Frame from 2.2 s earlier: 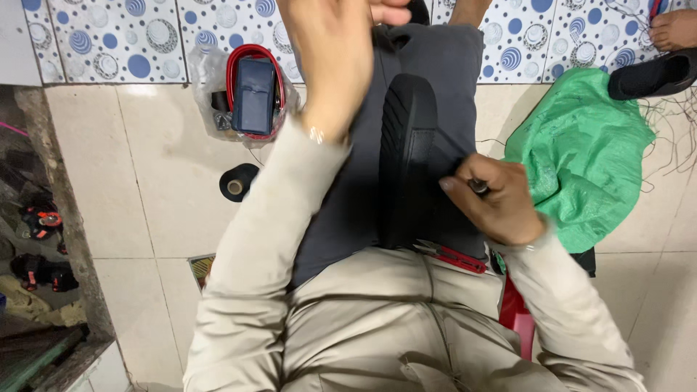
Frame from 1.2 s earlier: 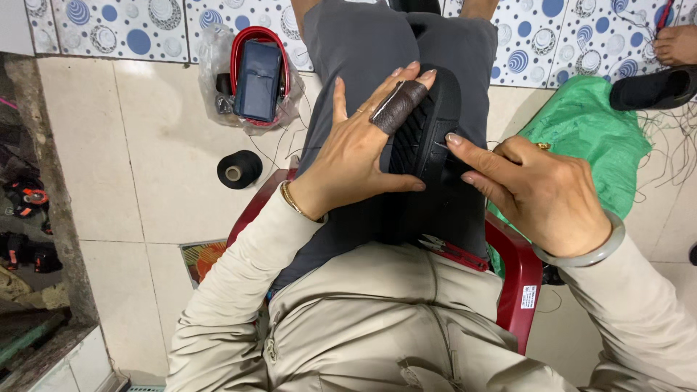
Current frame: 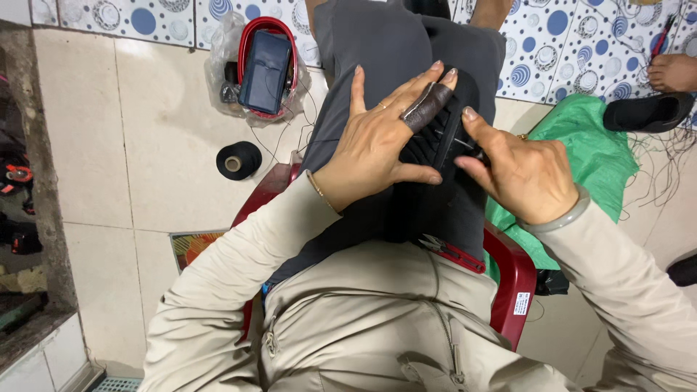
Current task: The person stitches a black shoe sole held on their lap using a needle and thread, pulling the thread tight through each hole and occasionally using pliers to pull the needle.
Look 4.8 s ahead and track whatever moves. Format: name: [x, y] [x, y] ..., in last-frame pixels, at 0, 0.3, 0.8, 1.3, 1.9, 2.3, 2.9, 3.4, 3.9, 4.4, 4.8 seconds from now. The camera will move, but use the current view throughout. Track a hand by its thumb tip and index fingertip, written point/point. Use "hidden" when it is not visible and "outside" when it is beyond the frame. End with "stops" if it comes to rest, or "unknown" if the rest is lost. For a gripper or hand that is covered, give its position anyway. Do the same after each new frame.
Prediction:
black shoe with ridged sole: [433, 152] [442, 148] [442, 148] [448, 152] [442, 153] [441, 144] stops
stitching awl: [475, 150] [482, 161] [480, 161] [531, 225] [480, 171] [611, 179] [549, 193] [498, 154] [513, 152] [474, 137] [468, 141]
strand of black thread: hidden [431, 165] [433, 145] [474, 176] [355, 144] [496, 164] [497, 148] hidden hidden hidden hidden
left hand: [440, 185]/[448, 81] [418, 192]/[428, 160] [419, 160]/[433, 115] [440, 172]/[425, 160] [429, 205]/[429, 141] [447, 168]/[466, 156] outside [435, 172]/[435, 89] [444, 173]/[444, 75] [448, 168]/[451, 75] [443, 170]/[450, 85]
right hand: [459, 162]/[471, 118] [466, 167]/[474, 120] [468, 159]/[465, 122] [529, 224]/[524, 223] [464, 178]/[471, 178] [535, 176]/[544, 124] [566, 149]/[555, 175] [495, 169]/[479, 135] [502, 158]/[478, 130] [482, 145]/[464, 109] [469, 147]/[464, 112]

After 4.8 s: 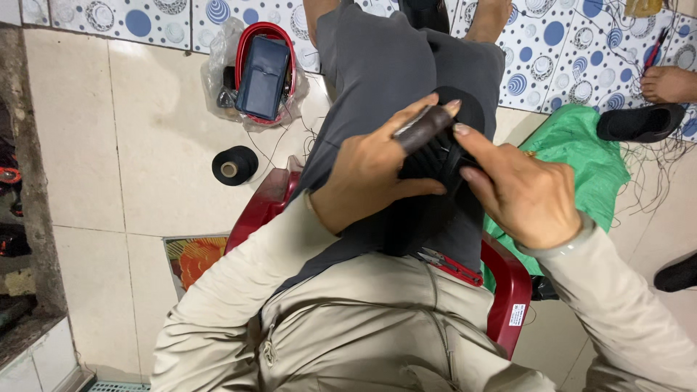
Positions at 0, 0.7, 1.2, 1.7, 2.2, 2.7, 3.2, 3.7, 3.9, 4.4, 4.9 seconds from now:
black shoe with ridged sole: [438, 163] [443, 170] [452, 171] [441, 174] [444, 170] [443, 166] [443, 166] [440, 169] [441, 165] stops
stitching awl: [468, 161] [514, 197] [549, 225] [501, 183] [529, 196] outside [575, 221] [504, 177] [499, 168] [515, 176] [472, 151]
strand of black thread: hidden [441, 156] [400, 153] [366, 150] [489, 165] [563, 190] [503, 186] hidden hidden hidden hidden
left hand: [443, 190]/[452, 109] [431, 174]/[441, 125] [459, 186]/[418, 173] [432, 206]/[438, 152] [425, 206]/[398, 194] [432, 206]/[435, 202] outside [423, 178]/[426, 88] [442, 188]/[437, 115] [450, 185]/[438, 97] [446, 182]/[442, 104]
right hand: [469, 167]/[464, 132] [475, 175]/[468, 142] [554, 212]/[552, 203] [473, 180]/[478, 175] [487, 204]/[494, 207] outside [539, 215]/[555, 218] [505, 187]/[492, 155] [500, 182]/[484, 150] [528, 183]/[484, 150] [494, 155]/[458, 120]

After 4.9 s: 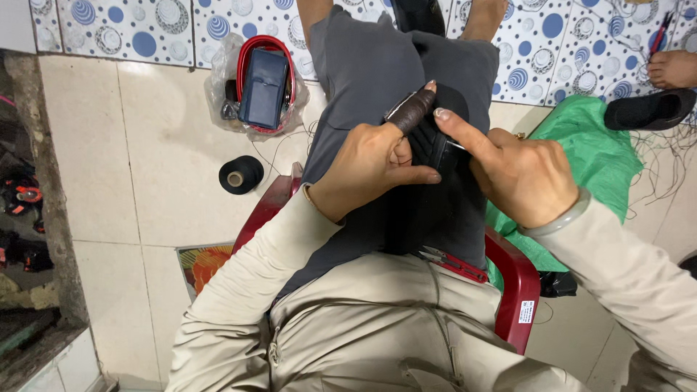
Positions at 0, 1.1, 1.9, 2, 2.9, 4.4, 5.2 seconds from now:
black shoe with ridged sole: [433, 159] [444, 169] [439, 175] [440, 174] [442, 161] [440, 158] [445, 174]
stitching awl: [464, 148] [494, 168] [522, 164] [509, 171] [535, 199] [476, 144] [483, 154]
strand of black thread: hidden [443, 142] [476, 157] [470, 158] [434, 104] hidden [433, 154]
left hand: [438, 180]/[430, 103] [453, 186]/[441, 107] [438, 198]/[436, 141] [439, 198]/[437, 139] outside [451, 168]/[430, 97] [414, 187]/[408, 176]
right hand: [486, 151]/[447, 118] [496, 177]/[473, 133] [480, 169]/[498, 136] [484, 167]/[486, 157] [505, 188]/[513, 195] [481, 157]/[481, 138] [489, 165]/[472, 125]

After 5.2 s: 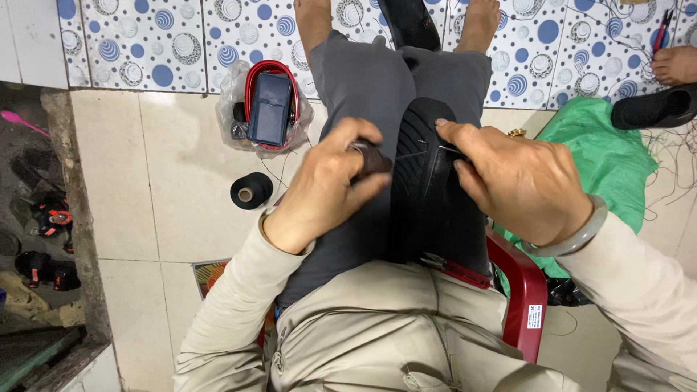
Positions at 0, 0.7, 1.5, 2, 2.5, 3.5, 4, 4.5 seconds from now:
stitching awl: [460, 155] [464, 160] [539, 225] [491, 158] [571, 190] [474, 169] [480, 165] [460, 161]
strand of black thread: [408, 156] [415, 154] [465, 174] [338, 159] [485, 155] hidden hidden hidden
left hand: [393, 188]/[387, 178] [408, 163]/[413, 143] [432, 199]/[399, 195] [424, 209]/[410, 151] [430, 99]/[398, 135] [432, 194]/[425, 100] [438, 190]/[431, 101] [433, 187]/[422, 100]
right hand: [467, 165]/[447, 129] [452, 164]/[440, 128] [528, 220]/[525, 224] [457, 174]/[460, 170] [578, 156]/[574, 166] [476, 187]/[458, 152] [472, 176]/[450, 129] [449, 173]/[453, 125]

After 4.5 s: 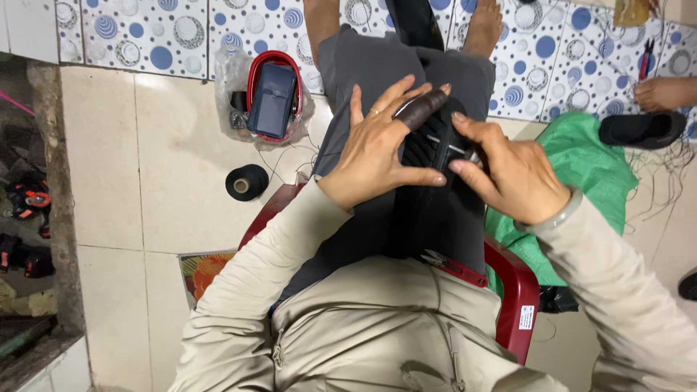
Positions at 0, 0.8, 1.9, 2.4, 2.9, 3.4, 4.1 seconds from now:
black shoe with ridged sole: [431, 163] [437, 167] [441, 171] [434, 191] stops
stitching awl: [470, 155] [482, 158] [502, 168] [530, 236] [535, 231] [518, 207] [498, 177]
red thread snips: [457, 269] [457, 269] [457, 269] [457, 269] [457, 269] [471, 261] [479, 157]
strand of black thread: hidden [432, 147] [463, 149] [491, 159] [478, 165] [473, 160] [465, 150]
left hand: [443, 179]/[442, 90] [416, 161]/[421, 116] [442, 193]/[444, 112] [429, 18]/[434, 29] [376, 4]/[376, 22] [474, 181]/[477, 153] [483, 125]/[444, 129]
right hand: [458, 166]/[466, 119] [481, 165]/[467, 129] [476, 155]/[475, 149] [492, 225]/[483, 232] [499, 216]/[493, 213] [477, 264]/[475, 261] [472, 159]/[478, 152]

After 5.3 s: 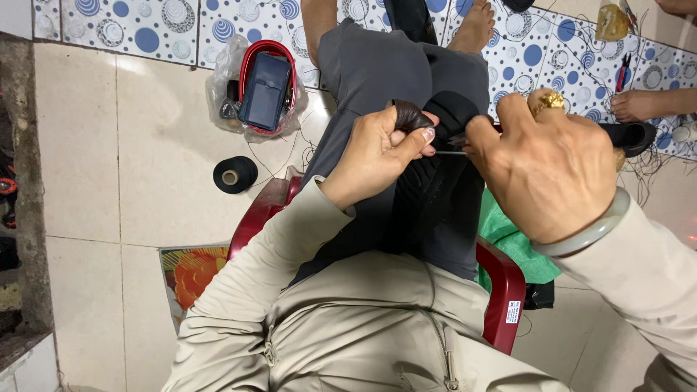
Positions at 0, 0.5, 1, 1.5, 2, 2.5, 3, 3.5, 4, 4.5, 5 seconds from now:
black shoe with ridged sole: [430, 172] [430, 172] [447, 179] [458, 145] [444, 136] [436, 139] [432, 154] [434, 152] stops
stitching awl: [466, 154] [497, 146] [484, 177] [474, 203] [458, 189] [468, 200] [452, 232] [448, 228] [448, 229] [430, 215] [446, 226]
red thread snips: [462, 142] [476, 145] [449, 258] [437, 251] stops
left hand: [430, 132]/[432, 127] [425, 116]/[422, 110] [479, 121]/[439, 102] [415, 261]/[411, 200] [428, 241]/[411, 186] [427, 245]/[407, 183] [408, 241]/[411, 170] [408, 237]/[409, 172] [414, 239]/[413, 172] [415, 238]/[412, 171] [419, 241]/[417, 173]
right hand: [470, 128]/[500, 146] [478, 155]/[509, 140] [479, 286]/[469, 258] [452, 197]/[446, 182] [435, 186]/[441, 170] [446, 210]/[450, 172] [457, 248]/[442, 220] [450, 239]/[431, 215] [454, 241]/[433, 214] [436, 226]/[431, 213] [430, 234]/[433, 206]

